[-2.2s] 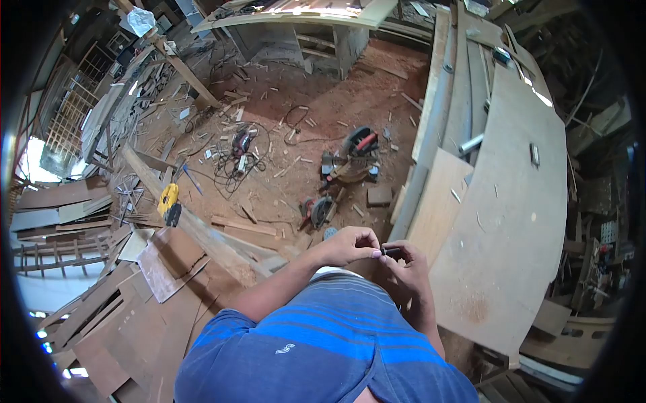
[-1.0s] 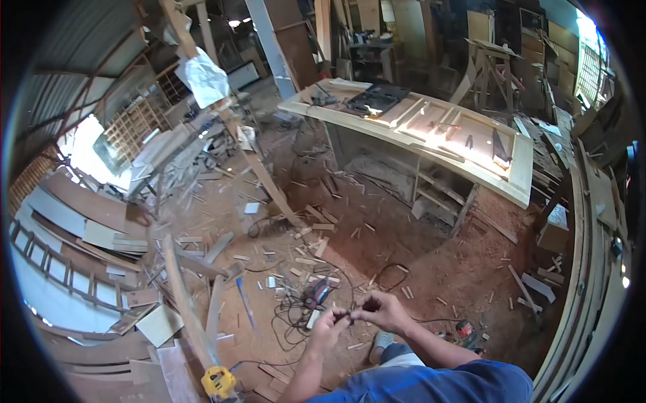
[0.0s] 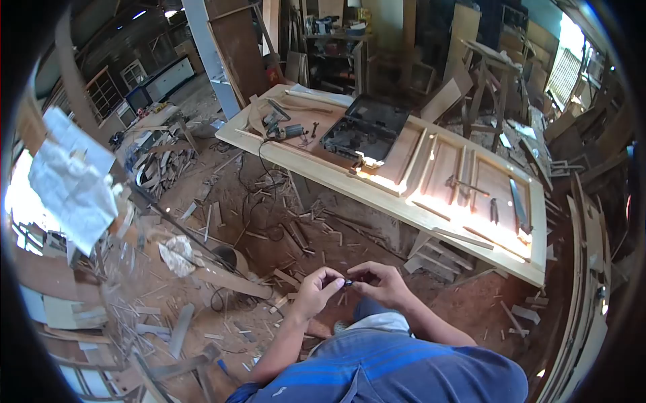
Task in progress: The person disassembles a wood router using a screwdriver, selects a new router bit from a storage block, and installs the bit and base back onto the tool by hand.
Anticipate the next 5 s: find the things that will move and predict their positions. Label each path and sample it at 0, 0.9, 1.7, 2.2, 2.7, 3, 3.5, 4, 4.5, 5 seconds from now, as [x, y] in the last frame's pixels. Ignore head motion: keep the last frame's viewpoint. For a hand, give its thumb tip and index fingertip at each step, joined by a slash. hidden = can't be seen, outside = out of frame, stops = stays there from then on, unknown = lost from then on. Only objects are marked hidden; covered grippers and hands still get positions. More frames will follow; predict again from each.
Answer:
small dark router bit: [348, 283] [318, 111] [321, 95] [319, 105] [325, 120] [328, 113] [326, 109] [324, 102] [317, 94] [315, 93]
small metal collet sleeve: hidden hidden hidden [303, 109] [303, 109] [305, 108] [310, 107] [315, 106] [312, 98] hidden
left hand: [341, 281]/[342, 279] [301, 120]/[299, 119] [312, 102]/[311, 102] [312, 104]/[312, 103] [313, 112]/[311, 115] [306, 128]/[306, 129] [307, 130]/[306, 131] [313, 101]/[316, 103] [310, 94]/[314, 94] [310, 93]/[314, 96]
right hand: [355, 286]/[351, 274] [321, 111]/[321, 111] [322, 94]/[324, 95] [321, 107]/[322, 106] [329, 118]/[327, 119] [332, 113]/[331, 113] [330, 108]/[328, 109] [328, 101]/[328, 102] [320, 93]/[320, 91] [317, 93]/[318, 90]

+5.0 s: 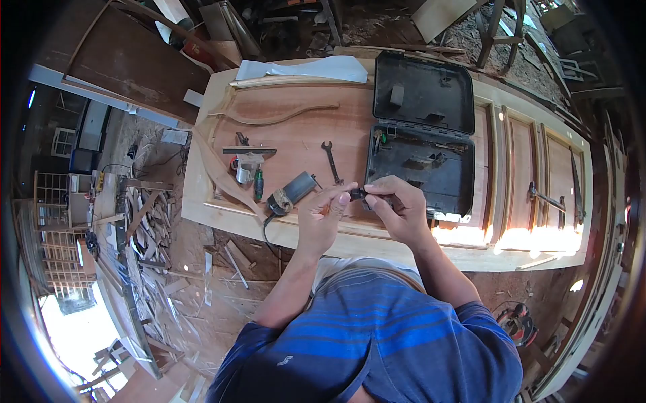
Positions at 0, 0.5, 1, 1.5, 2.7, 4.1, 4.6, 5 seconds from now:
small dark router bit: [359, 193] [338, 170] [320, 172] [318, 175] [318, 172] hidden hidden hidden
left hand: [346, 196]/[352, 188] [317, 190]/[295, 172] [318, 187]/[297, 175] [316, 186]/[296, 175] [310, 191]/[294, 176] [315, 189]/[293, 178] stops
right hand: [370, 201]/[368, 189] [343, 168]/[340, 166] [325, 168]/[323, 167] [316, 169]/[316, 170] [313, 172]/[316, 172] [312, 171]/[311, 175] stops

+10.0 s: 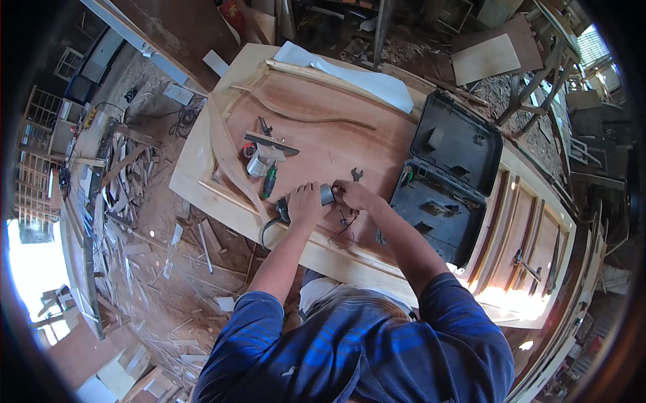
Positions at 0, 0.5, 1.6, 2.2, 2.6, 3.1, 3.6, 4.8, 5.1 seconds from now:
pair of wrenches tied with wire: [347, 217] [345, 216] [340, 179] [326, 164] [320, 159] [313, 157] [312, 154] [326, 170] [327, 170]
left hand: [331, 206]/[317, 189] [338, 217]/[343, 203] [326, 176]/[316, 153] [325, 178]/[319, 158] [330, 179]/[319, 158] [336, 178]/[320, 154] [332, 174]/[307, 149] [327, 176]/[319, 153] [323, 176]/[316, 154]
right hand: [337, 191]/[335, 190] [362, 199]/[355, 192] [348, 194]/[351, 189] [334, 176]/[340, 172] [322, 169]/[330, 169] [309, 135]/[323, 126] [310, 135]/[326, 121] [332, 177]/[340, 179] [332, 171]/[339, 174]

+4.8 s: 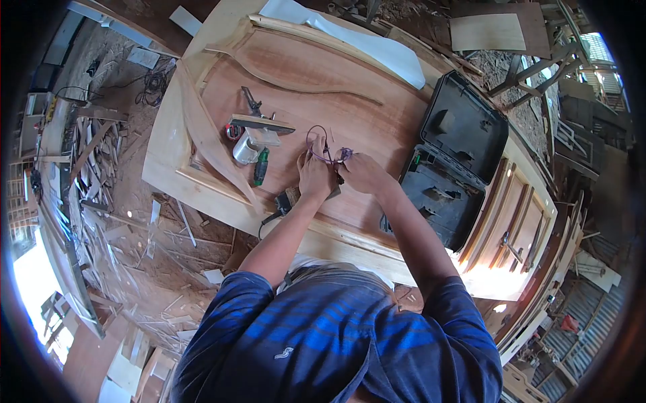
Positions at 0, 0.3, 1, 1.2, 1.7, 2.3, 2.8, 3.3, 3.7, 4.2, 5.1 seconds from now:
pair of wrenches tied with wire: [329, 155] [330, 155] [327, 150] [323, 146] [320, 137] [317, 133] [318, 129] [330, 150] [343, 154] [337, 156] [333, 153]
left hand: [331, 163]/[321, 135] [326, 162]/[317, 136] [341, 169]/[324, 138] [341, 169]/[324, 139] [336, 170]/[324, 141] [337, 165]/[323, 140] [336, 163]/[320, 139] [338, 163]/[317, 131] [328, 163]/[320, 135] [328, 163]/[320, 136] [345, 179]/[332, 142]
right hand: [339, 167]/[345, 167] [341, 162]/[347, 163] [337, 165]/[340, 163] [326, 134]/[330, 131] [332, 111]/[330, 119] [327, 109]/[329, 117] [328, 110]/[330, 118] [337, 154]/[341, 159] [349, 158]/[360, 160] [339, 165]/[345, 158] [328, 121]/[332, 131]

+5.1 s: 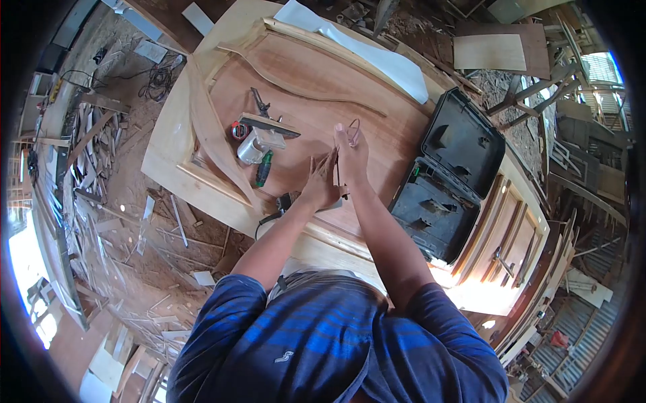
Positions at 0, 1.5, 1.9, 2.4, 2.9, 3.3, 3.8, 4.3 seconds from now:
small dark router bit: [345, 195] [345, 195] [345, 195] [345, 195] [345, 195] [351, 177] [385, 180] [395, 212]
corded trim router motor: [310, 200] [308, 199] [307, 201] [310, 204] [310, 204] [321, 203] [359, 221] [378, 248]
pair of wrenches tied with wire: [338, 159] [338, 151] [337, 160] [397, 194] [376, 151] stops
left hand: [347, 186]/[336, 149] [339, 182]/[339, 157] [349, 184]/[330, 147] [346, 211]/[336, 184] [334, 211]/[333, 187] [348, 207]/[328, 181] [287, 156]/[255, 139] [284, 151]/[264, 128]
right hand: [336, 128]/[338, 138] [336, 133]/[337, 140] [355, 134]/[352, 148] [443, 198]/[442, 234] [389, 146]/[387, 163] [385, 171]/[409, 160] [337, 250]/[339, 226] [360, 278]/[365, 251]

